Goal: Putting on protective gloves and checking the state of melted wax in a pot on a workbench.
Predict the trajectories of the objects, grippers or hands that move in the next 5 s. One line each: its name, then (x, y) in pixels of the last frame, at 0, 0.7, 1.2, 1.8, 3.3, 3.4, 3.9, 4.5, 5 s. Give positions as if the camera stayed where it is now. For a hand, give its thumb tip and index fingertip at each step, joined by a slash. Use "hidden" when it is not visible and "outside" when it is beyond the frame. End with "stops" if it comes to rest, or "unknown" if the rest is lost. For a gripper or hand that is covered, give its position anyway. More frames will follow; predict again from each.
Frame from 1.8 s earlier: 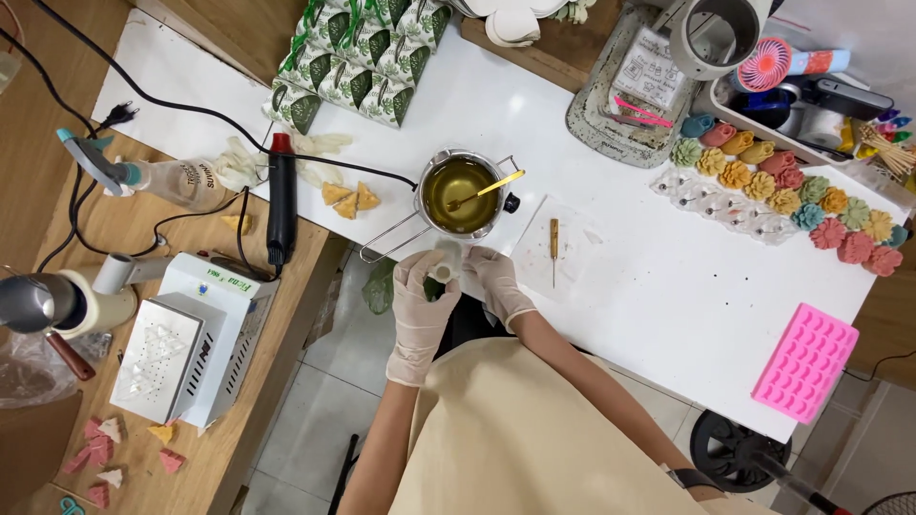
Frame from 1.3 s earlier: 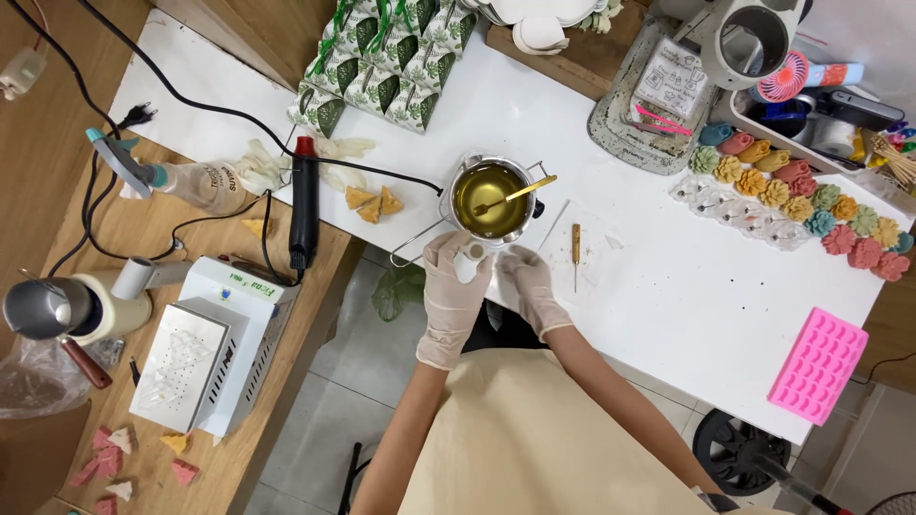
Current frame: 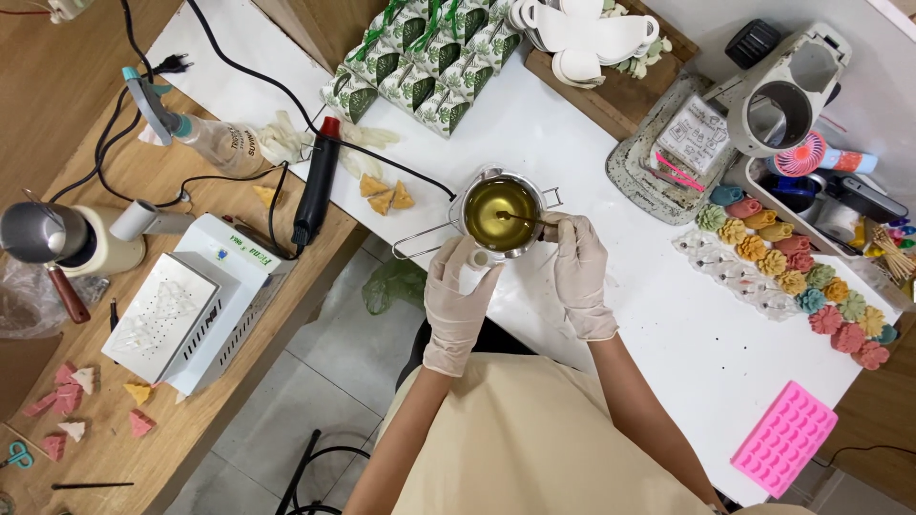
gold long-handled spoon: (535, 222) (533, 223) (543, 222) (543, 230) (531, 225) (530, 225) (535, 225) (541, 234) (525, 254)
right hand: (564, 222)/(548, 219) (577, 218)/(557, 221) (594, 213)/(573, 218) (610, 215)/(584, 223) (572, 217)/(552, 223) (572, 215)/(553, 222) (583, 214)/(565, 220) (600, 217)/(579, 226) (568, 253)/(559, 262)

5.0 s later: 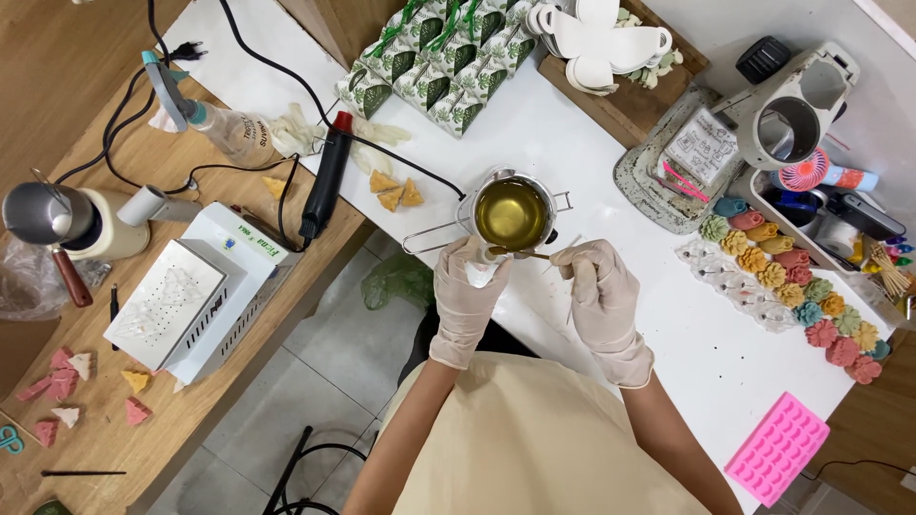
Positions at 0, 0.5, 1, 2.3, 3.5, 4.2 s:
gold long-handled spoon: (534, 255) (557, 233) (536, 228) (556, 237) (548, 225) (528, 229)
right hand: (577, 255)/(567, 264) (620, 222)/(599, 230) (580, 224)/(563, 227) (620, 223)/(597, 232) (595, 221)/(575, 227) (575, 220)/(558, 227)

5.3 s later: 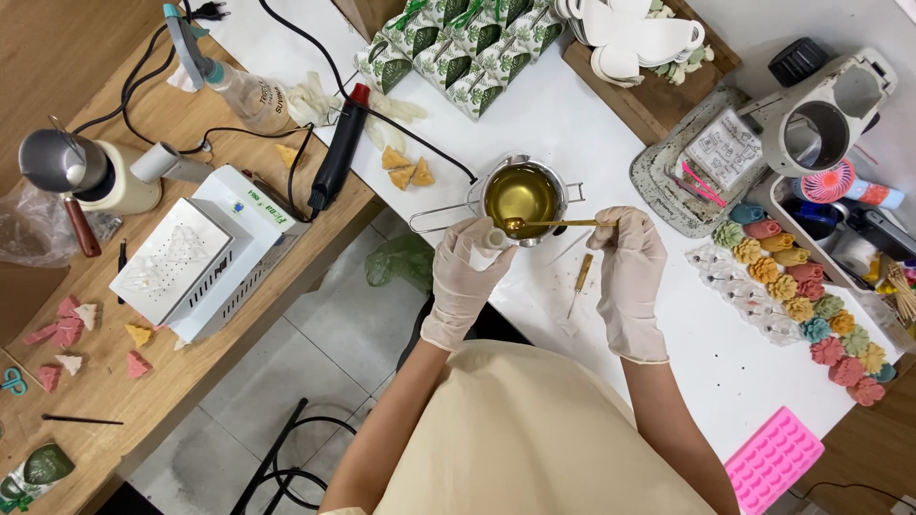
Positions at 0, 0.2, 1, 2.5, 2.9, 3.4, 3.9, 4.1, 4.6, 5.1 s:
right hand: (631, 213)/(605, 221) (625, 225)/(599, 231) (636, 220)/(611, 227) (627, 212)/(606, 221) (613, 236)/(594, 244) (636, 221)/(612, 228) (592, 214)/(573, 219) (590, 213)/(571, 219) (622, 208)/(603, 216) (621, 222)/(597, 232)

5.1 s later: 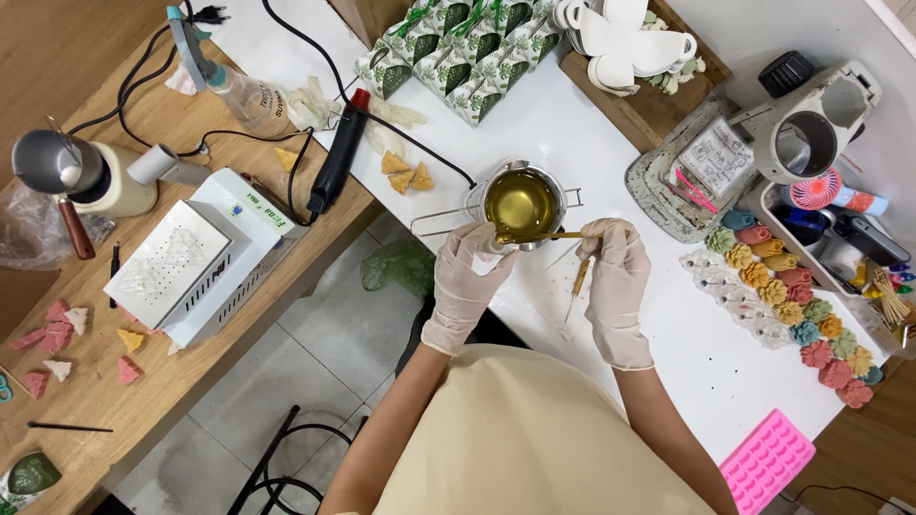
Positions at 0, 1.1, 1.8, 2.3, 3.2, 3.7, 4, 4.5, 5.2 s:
gold long-handled spoon: (548, 236) (546, 224) (557, 222) (550, 231) (563, 220) (543, 228) (553, 223) (559, 229) (547, 239)
right hand: (614, 225)/(591, 235) (591, 218)/(574, 224) (610, 212)/(592, 221) (620, 216)/(596, 228) (620, 214)/(601, 222) (589, 218)/(570, 225) (605, 216)/(589, 223) (626, 218)/(604, 228) (611, 234)/(591, 243)

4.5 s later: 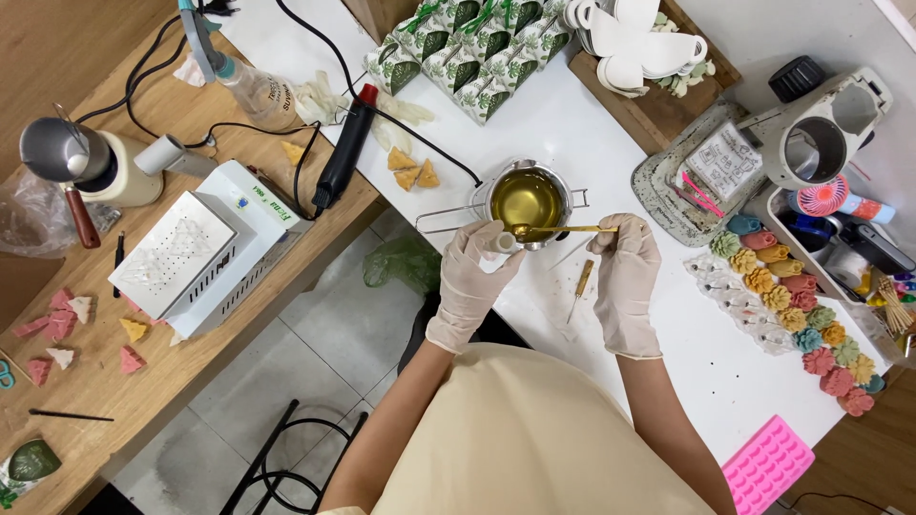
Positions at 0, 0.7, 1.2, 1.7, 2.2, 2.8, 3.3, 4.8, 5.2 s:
gold long-handled spoon: (564, 229) (552, 238) (545, 226) (552, 224) (565, 223) (550, 250) (569, 223) (557, 240) (550, 250)
right hand: (631, 219)/(609, 229) (616, 235)/(596, 244) (590, 221)/(571, 227) (599, 218)/(584, 224) (629, 215)/(609, 224) (591, 252)/(581, 260) (623, 216)/(603, 223) (624, 231)/(601, 241) (586, 254)/(577, 260)

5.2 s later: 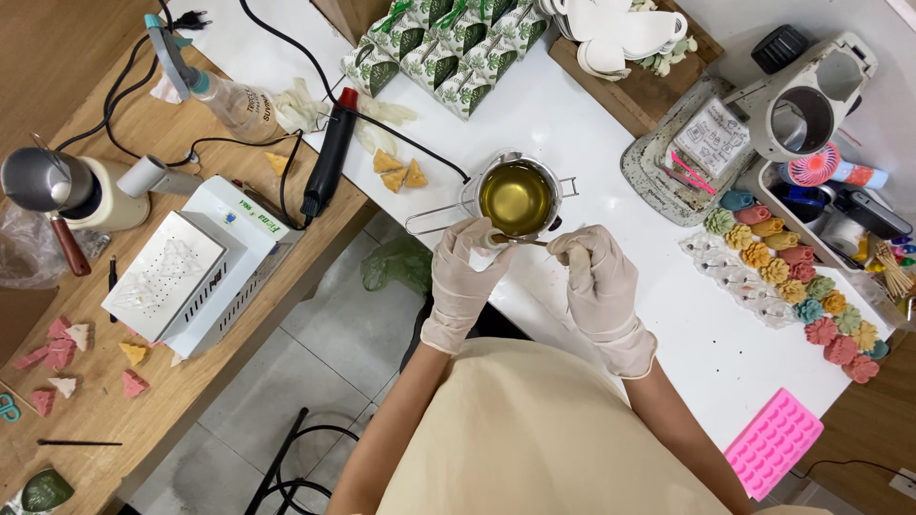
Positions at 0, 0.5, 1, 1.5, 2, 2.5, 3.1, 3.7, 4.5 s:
gold long-handled spoon: (535, 242) (550, 216) (540, 218) (553, 211) (545, 234) (549, 232) (538, 223) (537, 221) (561, 222)
right hand: (572, 243)/(564, 250) (595, 210)/(576, 215) (588, 210)/(570, 215) (612, 199)/(594, 209) (604, 230)/(587, 240) (607, 229)/(589, 237) (582, 214)/(565, 221) (588, 213)/(568, 220) (623, 208)/(602, 220)

